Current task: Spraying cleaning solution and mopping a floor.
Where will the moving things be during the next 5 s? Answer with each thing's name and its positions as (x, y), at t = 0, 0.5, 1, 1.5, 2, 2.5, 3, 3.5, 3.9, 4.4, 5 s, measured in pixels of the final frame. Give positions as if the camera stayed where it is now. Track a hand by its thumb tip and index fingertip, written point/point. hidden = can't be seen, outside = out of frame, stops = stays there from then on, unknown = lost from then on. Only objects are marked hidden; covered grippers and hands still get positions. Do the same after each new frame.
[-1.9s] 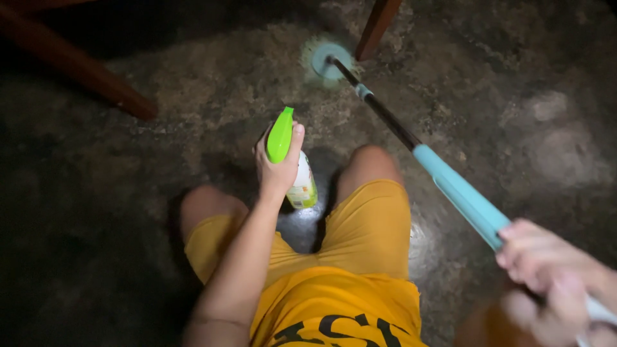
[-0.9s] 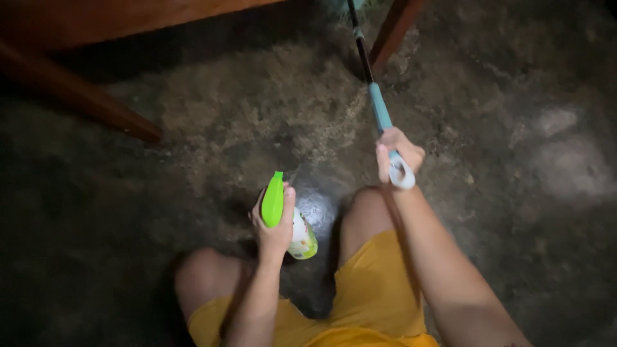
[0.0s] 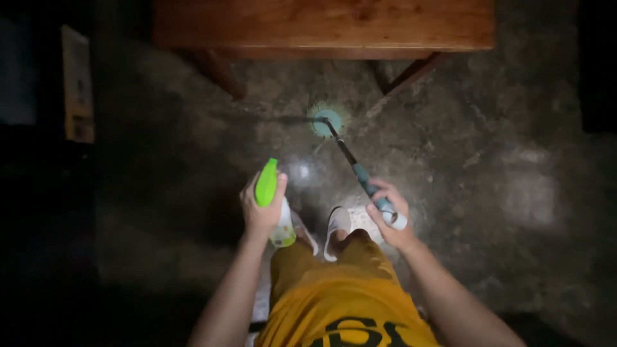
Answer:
white spray bottle with green nozzle: (275, 205) (240, 257) outside outside outside outside (315, 334) (325, 259) (325, 240) (305, 294) (262, 323)
spin mop with light blue handle: (356, 165) (381, 167) (347, 229) (308, 236) (279, 233) (281, 226) (329, 208) (364, 171) (385, 167) (324, 145) (329, 185)
left hand: (284, 176)/(279, 174) (239, 219)/(234, 219) outside outside outside outside (278, 315)/(285, 318) (287, 236)/(291, 242) (290, 218)/(291, 225) (282, 275)/(284, 283) (245, 308)/(251, 317)
right hand: (368, 207)/(375, 206) (440, 192)/(455, 177) (424, 245)/(435, 240) (367, 228)/(365, 214) (318, 227)/(323, 225) (313, 221)/(313, 218) (392, 218)/(373, 193) (441, 181)/(417, 157) (481, 188)/(447, 148) (397, 140)/(379, 137) (402, 187)/(381, 170)

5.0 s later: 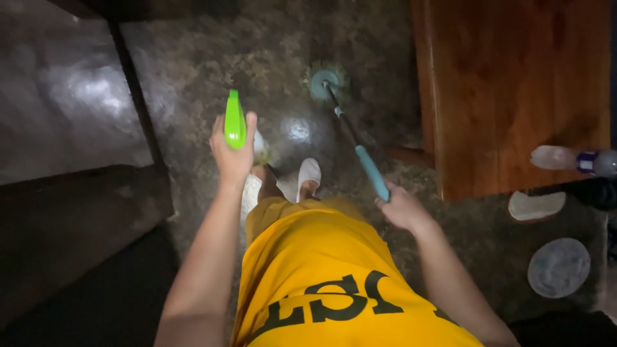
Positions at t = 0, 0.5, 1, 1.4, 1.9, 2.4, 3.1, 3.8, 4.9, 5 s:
white spray bottle with green nozzle: (245, 133) (217, 143) (172, 147) (172, 115) (196, 104) (284, 96) (284, 132) (266, 153) (229, 159) (224, 162)
spin mop with light blue handle: (355, 140) (322, 74) (299, 107) (303, 78) (310, 88) (368, 70) (374, 47) (320, 52) (284, 87) (292, 97)
left hand: (253, 115)/(241, 120) (227, 130)/(215, 135) (180, 133)/(172, 138) (185, 104)/(177, 106) (209, 92)/(199, 93) (298, 79)/(283, 81) (289, 104)/(272, 110) (267, 128)/(256, 136) (226, 135)/(217, 142) (221, 140)/(211, 143)
right hand: (376, 197)/(379, 176) (345, 139)/(345, 114) (322, 172)/(318, 163) (328, 145)/(331, 136) (326, 143)/(330, 136) (384, 136)/(390, 118) (403, 116)/(401, 88) (373, 100)/(356, 77) (347, 132)/(324, 104) (354, 137)/(331, 107)

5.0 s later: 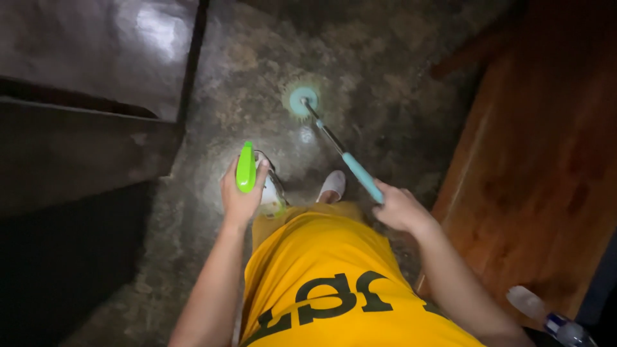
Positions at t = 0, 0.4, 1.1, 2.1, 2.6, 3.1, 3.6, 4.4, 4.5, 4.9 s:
white spray bottle with green nozzle: (258, 182) (222, 179) (164, 156) (127, 162) (131, 168) (136, 173) (148, 165) (191, 163) (206, 158) (238, 169)
spin mop with light blue handle: (340, 149) (300, 91) (264, 106) (212, 60) (226, 111) (233, 114) (244, 94) (264, 76) (289, 98) (319, 132)
left hand: (266, 164)/(255, 160) (228, 155)/(217, 151) (171, 134)/(159, 133) (127, 141)/(119, 142) (131, 145)/(124, 147) (133, 149)/(126, 153) (152, 143)/(142, 146) (198, 142)/(187, 142) (216, 139)/(205, 140) (248, 151)/(238, 151)
right hand: (376, 212)/(368, 174) (338, 140)/(332, 118) (300, 160)/(295, 136) (251, 108)/(245, 95) (270, 157)/(263, 135) (273, 158)/(269, 137) (288, 137)/(289, 119) (305, 123)/(306, 105) (332, 149)/(330, 130) (343, 185)/(340, 167)

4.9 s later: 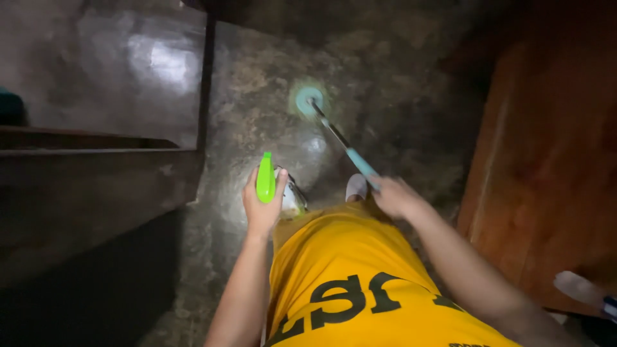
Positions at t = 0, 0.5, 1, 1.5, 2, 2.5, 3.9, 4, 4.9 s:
white spray bottle with green nozzle: (277, 190) (331, 188) (362, 196) (380, 191) (408, 195) (387, 205) (347, 286) (349, 282) (348, 281)
spin mop with light blue handle: (343, 144) (387, 143) (401, 121) (438, 188) (450, 152) (477, 168) (428, 289) (429, 296) (438, 308)
left hand: (284, 171)/(273, 173) (344, 172)/(329, 172) (376, 179)/(360, 173) (397, 178)/(380, 176) (427, 184)/(411, 174) (403, 200)/(389, 190) (373, 269)/(367, 258) (374, 264)/(366, 254) (366, 258)/(351, 255)
right hand: (374, 191)/(367, 174) (429, 201)/(420, 185) (432, 173)/(420, 154) (454, 253)/(455, 232) (461, 219)/(463, 198) (469, 223)/(473, 201) outside/(436, 339) outside/(436, 345) outside

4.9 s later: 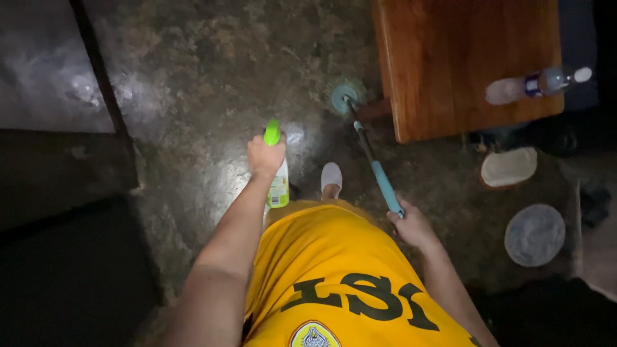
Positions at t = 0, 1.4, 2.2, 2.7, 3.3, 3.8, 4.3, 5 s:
white spray bottle with green nozzle: (277, 167) (287, 177) (260, 187) (233, 189) (205, 196) (188, 198) (175, 200) (168, 192)
spin mop with light blue handle: (371, 155) (360, 112) (309, 96) (298, 138) (270, 158) (255, 144) (224, 110) (211, 119)
left hand: (282, 133)/(271, 141) (280, 151)/(270, 156) (249, 157)/(242, 158) (222, 157)/(218, 160) (191, 166)/(186, 168) (172, 170)/(167, 170) (157, 172)/(152, 173) (146, 165)/(143, 169)
right hand: (390, 213)/(397, 191) (396, 163)/(384, 134) (342, 145)/(333, 122) (335, 191)/(331, 162) (312, 213)/(306, 181) (303, 200)/(291, 171) (271, 159)/(261, 132) (266, 164)/(253, 136)

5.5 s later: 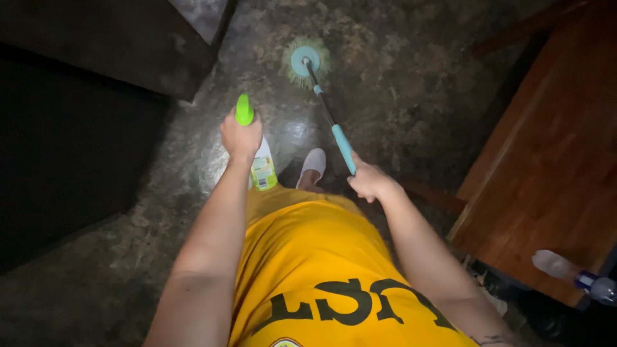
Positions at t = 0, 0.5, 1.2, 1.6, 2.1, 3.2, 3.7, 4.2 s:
white spray bottle with green nozzle: (256, 146) (228, 137) (193, 120) (171, 108) (152, 113) (143, 108) (129, 131) (149, 126)
spin mop with light blue handle: (331, 117) (310, 113) (288, 99) (269, 121) (241, 63) (222, 88) (247, 23) (226, 128)
left hand: (255, 110)/(246, 110) (226, 100)/(219, 99) (193, 86)/(186, 91) (176, 79)/(167, 82) (161, 88)/(151, 89) (153, 84)/(142, 90) (138, 113)/(130, 109) (158, 105)/(148, 107)
right hand: (351, 180)/(353, 148) (336, 176)/(334, 143) (301, 165)/(306, 139) (289, 194)/(288, 159) (262, 131)/(264, 103) (226, 147)/(236, 130) (253, 84)/(259, 62) (248, 195)/(256, 168)

